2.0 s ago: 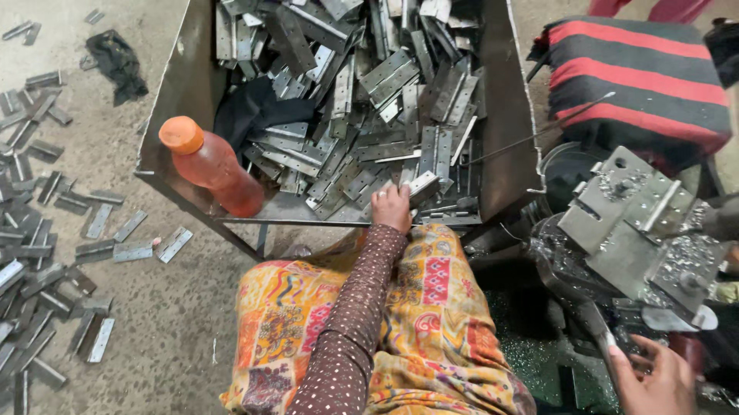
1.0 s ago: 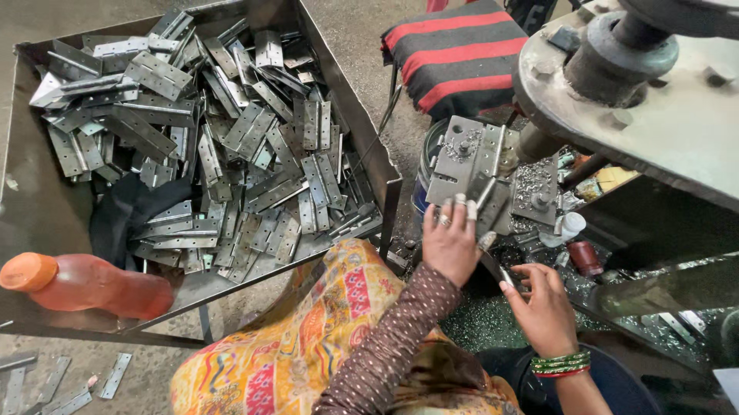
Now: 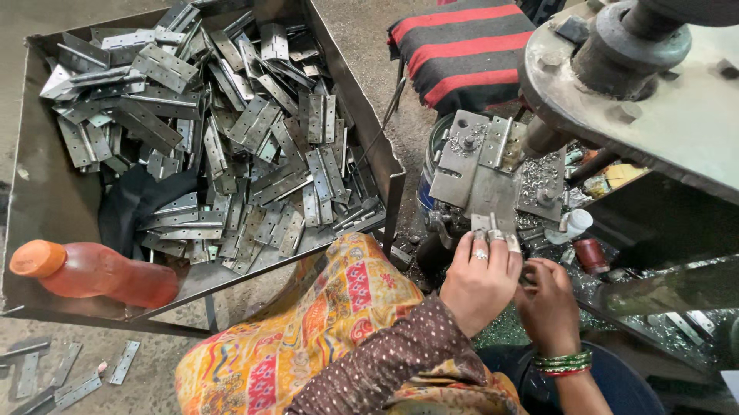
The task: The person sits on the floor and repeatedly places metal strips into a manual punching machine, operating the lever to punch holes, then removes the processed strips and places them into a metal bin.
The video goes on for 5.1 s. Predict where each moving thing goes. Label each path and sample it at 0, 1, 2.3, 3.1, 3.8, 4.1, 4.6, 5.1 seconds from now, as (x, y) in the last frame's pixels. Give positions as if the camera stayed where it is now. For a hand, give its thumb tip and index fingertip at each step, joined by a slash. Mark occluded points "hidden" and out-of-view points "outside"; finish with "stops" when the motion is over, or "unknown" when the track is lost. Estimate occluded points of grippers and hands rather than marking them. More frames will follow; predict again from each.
metal press lever: (500, 268) (499, 268) (486, 288) (486, 291) (500, 275) (495, 283) (484, 295) (515, 286)
steel hinge: (493, 228) (495, 184) (493, 164) (497, 153) (498, 145) (503, 132) (503, 143) (497, 167)
left hand: (505, 266)/(501, 248) (487, 211)/(484, 199) (486, 193)/(482, 181) (488, 199)/(486, 188) (490, 180)/(487, 173) (493, 180)/(489, 177) (492, 180)/(490, 176) (498, 206)/(490, 194)
right hand: (511, 282)/(524, 266) (507, 283)/(521, 267) (481, 311)/(503, 306) (481, 322)/(504, 310) (490, 304)/(518, 297) (484, 310)/(507, 312) (478, 318)/(500, 312) (528, 272)/(553, 255)

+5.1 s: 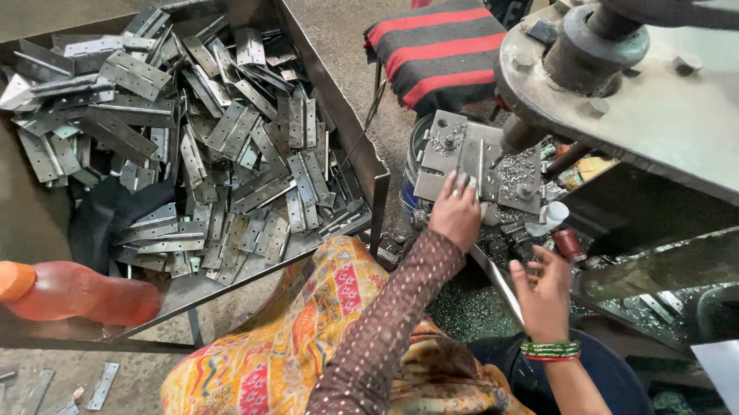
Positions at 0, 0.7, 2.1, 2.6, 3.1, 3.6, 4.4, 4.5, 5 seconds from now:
metal press lever: (499, 282) (499, 282) (478, 281) (470, 292) (481, 280) (484, 275) (469, 294) (476, 290) (467, 249)
steel hinge: (480, 167) (467, 188) (478, 168) (476, 171) (480, 157) (478, 148) (481, 147) (487, 141) (488, 142)
left hand: (482, 206)/(474, 194) (488, 213)/(488, 204) (469, 192)/(464, 183) (467, 194)/(464, 187) (472, 191)/(469, 181) (471, 186)/(466, 180) (472, 183)/(469, 177) (481, 180)/(472, 169) (290, 236)/(273, 222)
right hand: (514, 268)/(536, 251) (554, 273)/(576, 261) (470, 308)/(492, 306) (465, 316)/(490, 300) (475, 306)/(497, 297) (476, 304)/(501, 300) (461, 322)/(482, 318) (466, 312)/(487, 305) (477, 268)/(489, 255)

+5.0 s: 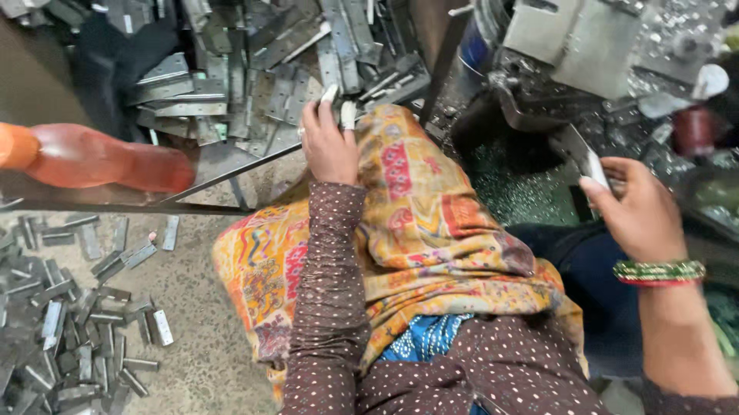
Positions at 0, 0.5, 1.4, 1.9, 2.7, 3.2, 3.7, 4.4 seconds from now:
metal press lever: (585, 158) (603, 185) (606, 192) (608, 196) (608, 187) (558, 210) (567, 206) (558, 201)
steel hinge: hidden hidden (352, 85) (360, 97) (634, 76) (647, 54) (646, 36) (659, 23)
left hand: (350, 117)/(330, 97) (379, 84)/(350, 66) (354, 120)/(336, 103) (365, 118)/(341, 101) (608, 104)/(604, 81) (608, 98)/(607, 77) (619, 72)/(613, 59) (613, 86)/(607, 66)
right hand: (585, 182)/(604, 167) (628, 199)/(644, 195) (625, 203)/(640, 196) (615, 207)/(629, 192) (607, 207)/(619, 192) (539, 233)/(566, 223) (555, 227)/(582, 229) (538, 233)/(561, 228)

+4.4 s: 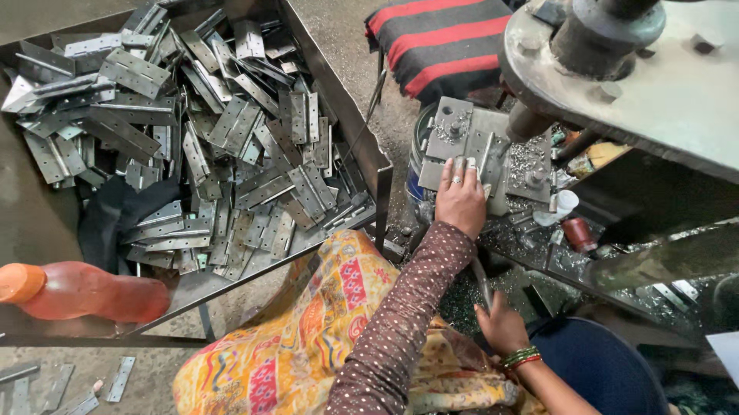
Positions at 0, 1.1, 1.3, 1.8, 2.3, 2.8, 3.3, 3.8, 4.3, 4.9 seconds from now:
metal press lever: (480, 280) (478, 291) (487, 280) (505, 286) (505, 286) (490, 274) (494, 266) (490, 265) (489, 275) (487, 281)
steel hinge: (486, 156) (485, 136) (482, 141) (505, 235) (469, 183) (482, 179) (482, 166) stops
left hand: (478, 193)/(472, 181) (475, 166)/(474, 162) (476, 174)/(475, 171) (488, 246)/(488, 239) (477, 200)/(461, 185) (476, 203)/(472, 193) (482, 192)/(471, 180) (474, 194)/(470, 187) stops
right hand: (474, 311)/(493, 304) (472, 316)/(491, 304) (481, 304)/(505, 299) (543, 269)/(567, 256) (537, 268)/(556, 256) (493, 293)/(515, 273) (488, 302)/(512, 292) (482, 296)/(509, 281) (482, 299)/(506, 286) (479, 306)/(506, 291)

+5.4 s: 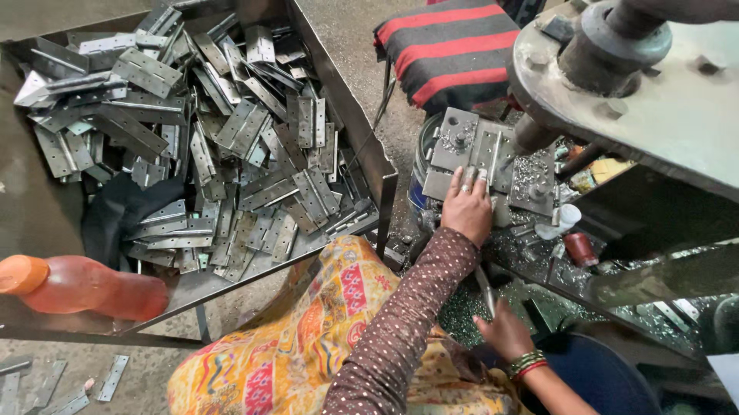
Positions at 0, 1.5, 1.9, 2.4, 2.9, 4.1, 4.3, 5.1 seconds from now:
metal press lever: (485, 288) (491, 269) (491, 272) (502, 277) (485, 292) (489, 286) (498, 281) (482, 287)
steel hinge: (494, 158) (497, 142) (497, 142) (497, 142) (497, 142) hidden hidden hidden
steel hinge: (315, 194) (311, 194) (447, 180) (494, 186) (496, 183) (496, 157) (498, 163) (498, 142)
left hand: (484, 201)/(482, 193) (322, 201)/(298, 191) (438, 205)/(428, 181) (486, 218)/(483, 201) (481, 210)/(481, 195) (487, 201)/(486, 191) (491, 204)/(488, 195) (491, 181)/(486, 178)
right hand: (476, 315)/(499, 304) (506, 290)/(519, 271) (500, 289)/(514, 271) (501, 287)/(515, 271) (475, 318)/(493, 303) (481, 324)/(503, 319) (486, 309)/(512, 299) (478, 315)/(501, 307)

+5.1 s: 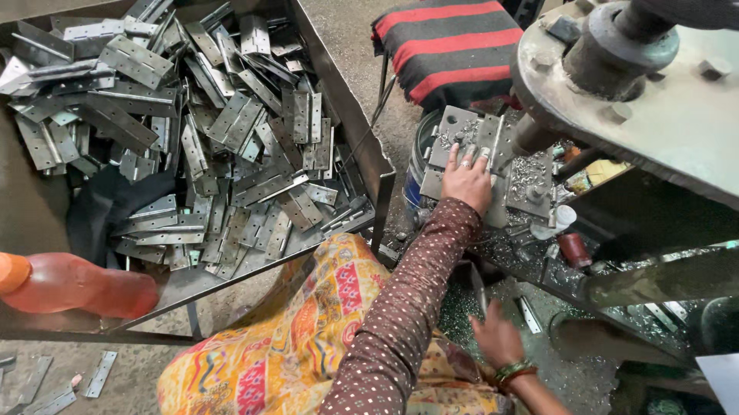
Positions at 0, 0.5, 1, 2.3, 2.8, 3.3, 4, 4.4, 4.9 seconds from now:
metal press lever: (477, 286) (509, 287) (509, 287) (478, 289) (493, 272) (494, 264) (477, 286) (491, 270) (504, 287)
steel hinge: (495, 141) (493, 177) (521, 214) (485, 178) (490, 167) (487, 165) (494, 151) (492, 146) (497, 150)
left hand: (488, 180)/(483, 176) (484, 215)/(484, 205) (522, 226)/(515, 222) (476, 204)/(469, 191) (484, 201)/(479, 189) (480, 198)/(476, 187) (485, 183)/(483, 172) (480, 185)/(478, 177) (468, 219)/(471, 204)
right hand: (472, 313)/(495, 306) (522, 269)/(552, 253) (546, 273)/(572, 259) (472, 313)/(495, 301) (484, 301)/(510, 293) (484, 294)/(512, 283) (473, 311)/(492, 310) (482, 299)/(509, 294) (503, 308)/(513, 298)

